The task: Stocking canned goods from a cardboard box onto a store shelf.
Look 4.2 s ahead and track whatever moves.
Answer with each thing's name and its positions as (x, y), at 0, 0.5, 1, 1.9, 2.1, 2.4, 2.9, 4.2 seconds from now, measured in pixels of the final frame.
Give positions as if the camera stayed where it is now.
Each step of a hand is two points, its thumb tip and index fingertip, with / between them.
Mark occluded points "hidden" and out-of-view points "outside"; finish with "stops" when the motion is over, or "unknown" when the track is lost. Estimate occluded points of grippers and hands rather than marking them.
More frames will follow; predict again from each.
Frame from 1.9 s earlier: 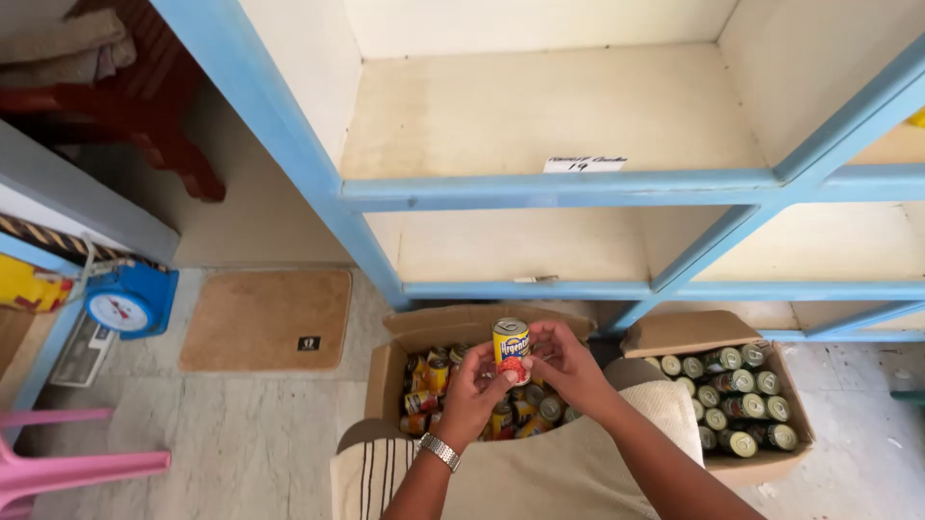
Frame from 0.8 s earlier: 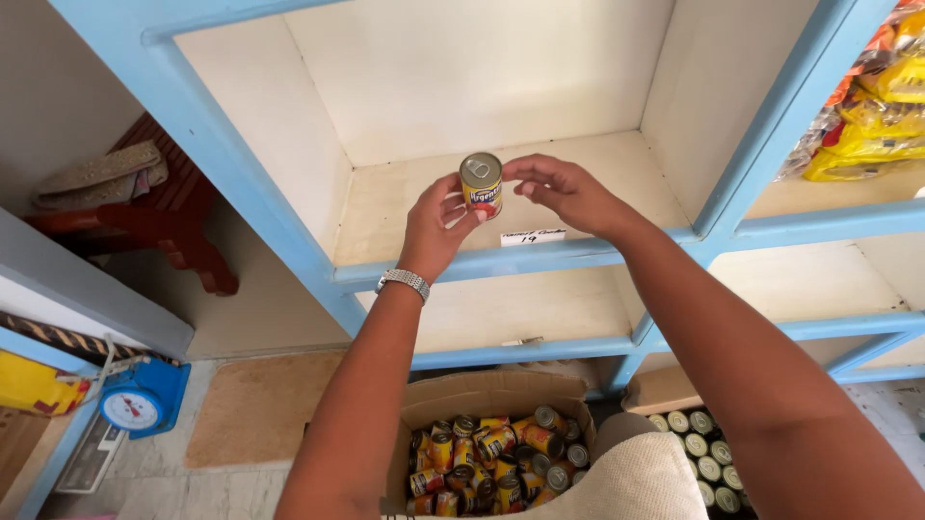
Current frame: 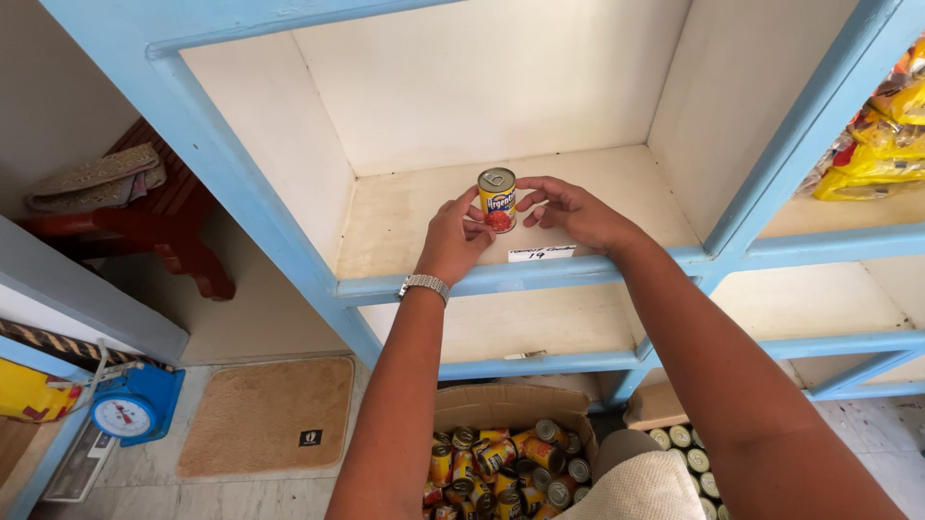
yellow Argentina food can: (497, 199) (503, 185) (504, 186) (500, 168) (498, 165) (498, 159) (497, 155) hidden
left hand: (492, 236)/(482, 188) (486, 229)/(493, 190) (485, 223)/(492, 197) (492, 226)/(489, 190) (494, 226)/(488, 189) (494, 228)/(486, 188) (494, 231)/(485, 189) (472, 300)/(466, 260)
right hand: (540, 220)/(514, 186) (542, 215)/(520, 177) (540, 216)/(517, 211) (535, 210)/(501, 188) (530, 208)/(498, 184) (528, 205)/(501, 177) (525, 202)/(501, 171) (597, 265)/(621, 221)

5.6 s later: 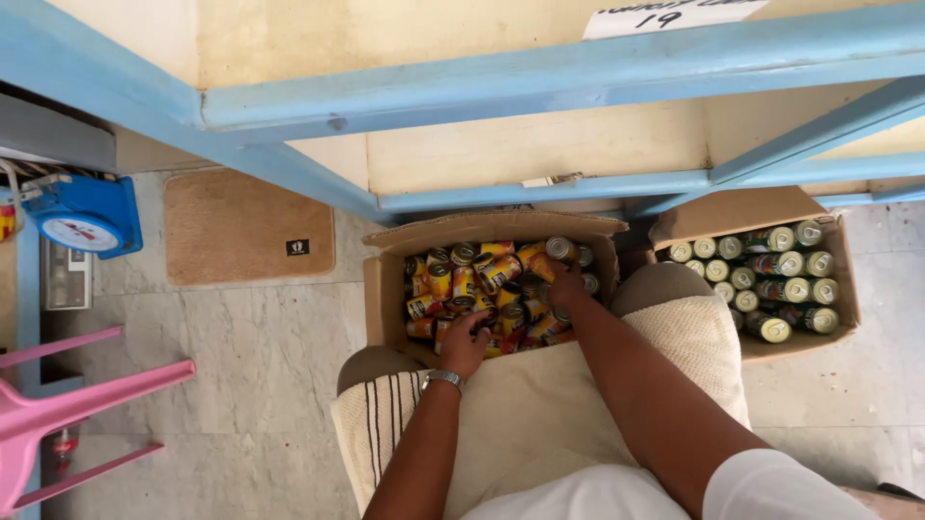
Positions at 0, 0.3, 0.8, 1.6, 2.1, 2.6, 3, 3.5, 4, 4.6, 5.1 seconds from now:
yellow Argentina food can: (500, 273) (500, 273) (500, 273) (490, 279) (504, 284) (506, 305) (516, 337) (533, 362) (569, 417) (513, 55) outside
left hand: (488, 327)/(488, 310) (489, 326)/(489, 310) (490, 328)/(485, 309) (499, 326)/(490, 308) (493, 322)/(483, 303) (505, 328)/(490, 294) (535, 361)/(500, 317) (542, 382)/(514, 346) (558, 376)/(476, 322) (527, 110)/(438, 3) (554, 60)/outside
right hand: (541, 282)/(544, 250) (544, 276)/(548, 258) (529, 295)/(514, 263) (515, 295)/(492, 275) (505, 292)/(507, 259) (514, 295)/(505, 268) (536, 318)/(523, 299) (541, 366)/(545, 315) (578, 406)/(633, 342) (616, 26)/outside outside

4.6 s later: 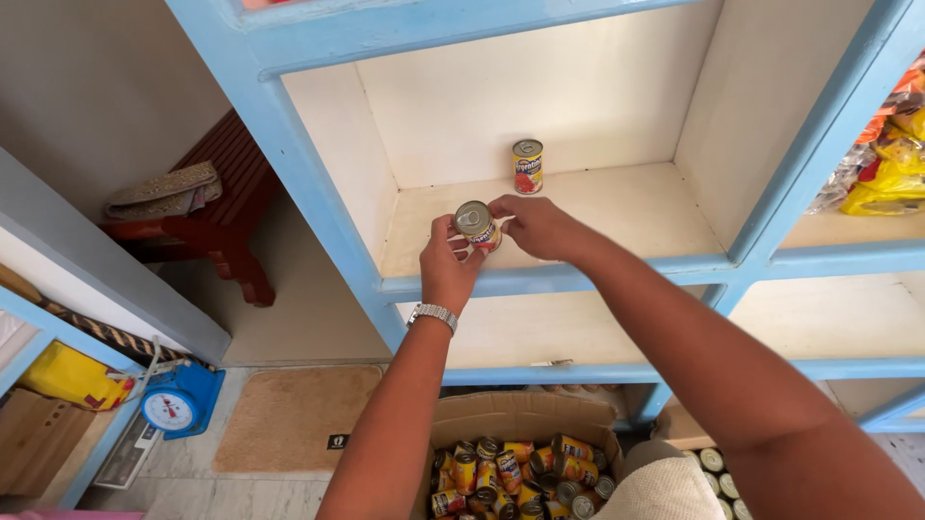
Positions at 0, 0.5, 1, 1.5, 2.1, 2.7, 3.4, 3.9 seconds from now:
yellow Argentina food can: (477, 227) (493, 219) (494, 204) (488, 187) (482, 185) (487, 178) stops
left hand: (486, 247)/(460, 218) (498, 240)/(476, 211) (495, 225)/(477, 198) (486, 210)/(471, 181) (483, 206)/(467, 186) (489, 212)/(488, 194) (492, 217)/(483, 195) (498, 215)/(484, 197)
right hand: (507, 224)/(490, 206) (533, 218)/(509, 205) (534, 211)/(511, 194) (533, 212)/(508, 194) (537, 207)/(517, 198) (528, 215)/(508, 197) (533, 215)/(519, 192) (536, 216)/(521, 194)

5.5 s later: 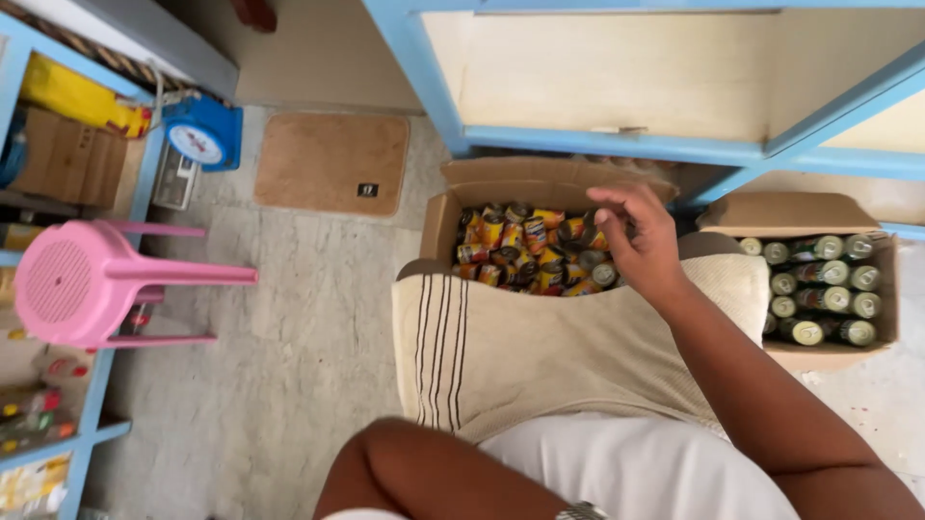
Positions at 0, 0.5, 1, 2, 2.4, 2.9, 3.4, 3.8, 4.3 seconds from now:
yellow Argentina food can: hidden hidden hidden hidden hidden (575, 275) (560, 275) (559, 274) (568, 257)
right hand: (602, 214)/(594, 196) (585, 246)/(572, 234) (580, 243)/(570, 232) (595, 307)/(588, 280) (595, 299)/(592, 272) (575, 286)/(583, 259) (570, 287)/(565, 258) (575, 278)/(578, 254) (582, 271)/(587, 232)

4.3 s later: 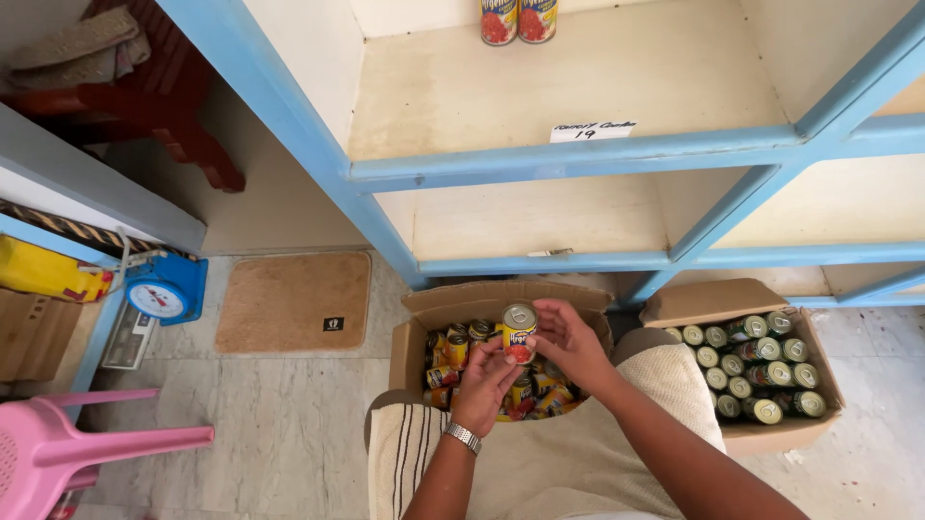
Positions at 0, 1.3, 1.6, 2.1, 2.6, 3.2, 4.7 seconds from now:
yellow Argentina food can: (519, 334) (565, 103) (570, 58) (562, 70) (564, 75) (574, 66) (568, 40)
left hand: (510, 359)/(507, 341) (561, 152)/(537, 109) (565, 103)/(547, 67) (554, 104)/(542, 75) (538, 125)/(540, 68) (528, 120)/(550, 66) (533, 116)/(557, 54)
right hand: (531, 343)/(530, 310) (589, 147)/(611, 92) (599, 91)/(610, 52) (578, 94)/(588, 66) (581, 91)/(592, 65) (583, 91)/(590, 90) (581, 109)/(573, 60)

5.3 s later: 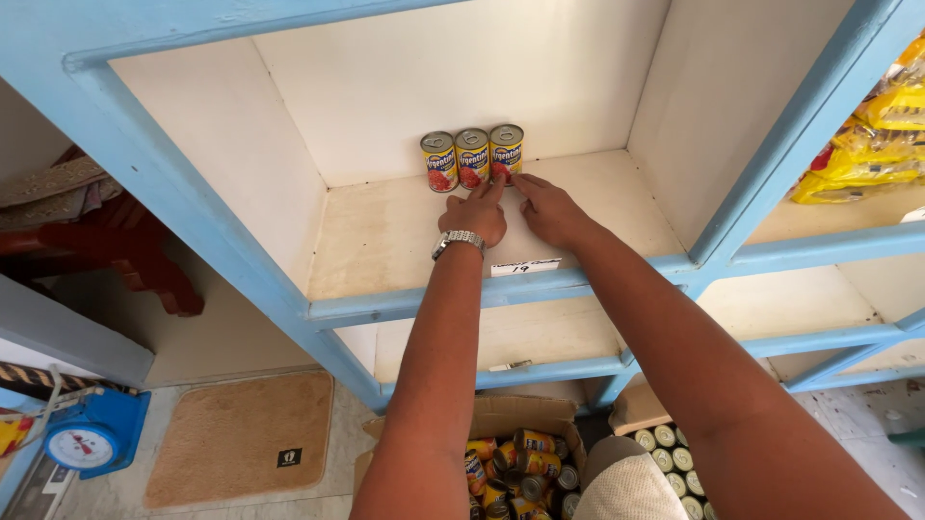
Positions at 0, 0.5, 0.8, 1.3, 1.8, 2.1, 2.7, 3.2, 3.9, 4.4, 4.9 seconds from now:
left hand: (497, 212)/(502, 177) (498, 212)/(501, 177) (497, 212)/(500, 176) (495, 213)/(499, 176) (494, 214)/(499, 177) (489, 207)/(484, 181) (478, 202)/(476, 180) (479, 207)/(473, 181) (477, 204)/(473, 178) (473, 201)/(469, 174) (401, 198)/(415, 178)
right hand: (525, 205)/(512, 176) (522, 205)/(513, 168) (522, 205)/(513, 169) (522, 207)/(513, 169) (521, 207)/(512, 169) (521, 206)/(513, 168) (522, 207)/(514, 170) (522, 207)/(514, 170) (517, 202)/(521, 166) (527, 198)/(527, 168) (551, 179)/(548, 150)

